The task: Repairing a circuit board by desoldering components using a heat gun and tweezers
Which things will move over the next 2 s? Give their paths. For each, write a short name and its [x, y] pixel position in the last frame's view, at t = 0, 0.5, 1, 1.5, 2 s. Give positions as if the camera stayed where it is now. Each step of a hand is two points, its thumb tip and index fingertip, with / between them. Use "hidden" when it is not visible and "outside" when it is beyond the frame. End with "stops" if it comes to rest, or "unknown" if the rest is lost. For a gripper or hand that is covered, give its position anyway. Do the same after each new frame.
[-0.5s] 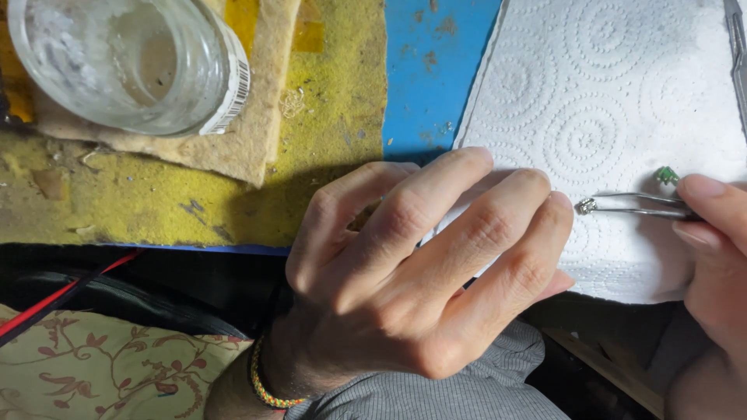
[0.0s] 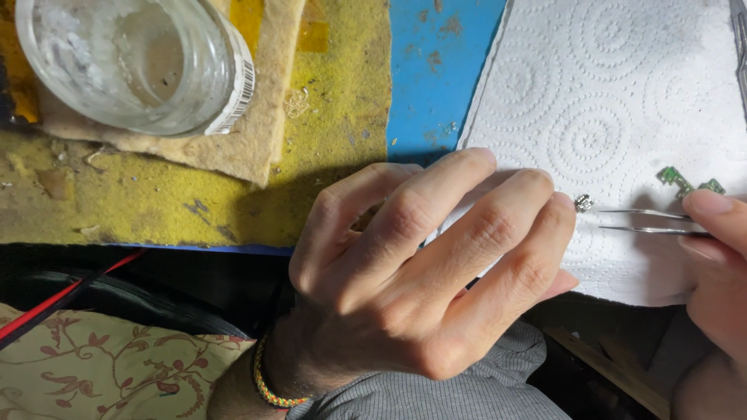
metal tweezers: [649, 222] [642, 215] [652, 237] [642, 218] [634, 220]
small silver metal connector: [582, 203] [584, 227] [582, 224] stops
left hand: [590, 272]/[558, 201] [584, 287]/[546, 208] [584, 286]/[551, 206] [576, 291]/[550, 206] [582, 294]/[550, 209]
right hand: [712, 244]/[703, 200] [684, 232]/[688, 196] [709, 255]/[707, 223] [695, 212]/[701, 202] [675, 195]/[672, 214]

